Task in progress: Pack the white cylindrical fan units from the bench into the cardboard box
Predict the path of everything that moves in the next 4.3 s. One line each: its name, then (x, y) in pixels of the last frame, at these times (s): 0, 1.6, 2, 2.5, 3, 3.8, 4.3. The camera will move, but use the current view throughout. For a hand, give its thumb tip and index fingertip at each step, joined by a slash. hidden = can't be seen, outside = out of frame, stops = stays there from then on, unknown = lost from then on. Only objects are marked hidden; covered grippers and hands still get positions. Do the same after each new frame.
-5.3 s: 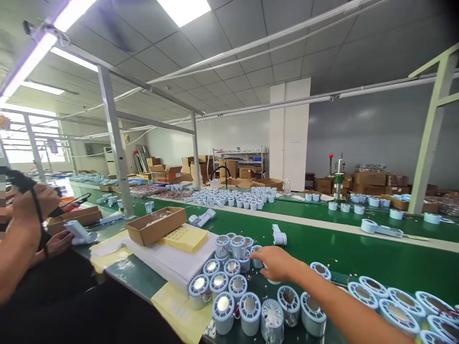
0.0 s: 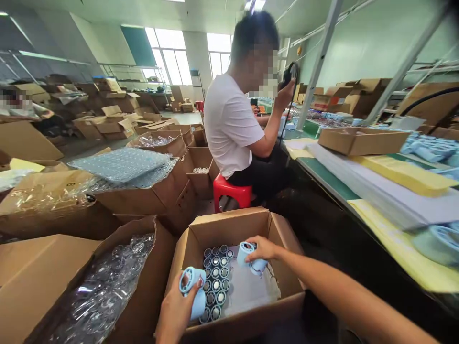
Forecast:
bunch of cylindrical fan units: (193, 290) (215, 298) stops
bunch of cylindrical fan units: (251, 256) (235, 292) stops
right hand: (246, 264)/(246, 252) (255, 267)/(254, 254) unknown

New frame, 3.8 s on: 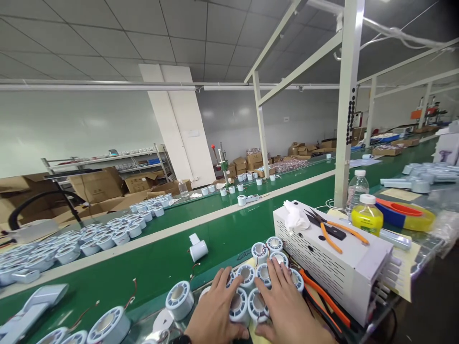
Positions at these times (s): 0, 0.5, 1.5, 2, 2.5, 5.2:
bunch of cylindrical fan units: (237, 290) (232, 302) (199, 330) hidden hidden hidden
bunch of cylindrical fan units: (263, 291) (256, 313) (256, 331) hidden hidden hidden
left hand: (238, 341)/(241, 279) outside/(238, 298) outside/(195, 307) unknown
right hand: (253, 335)/(254, 280) outside/(243, 311) outside/(247, 335) unknown

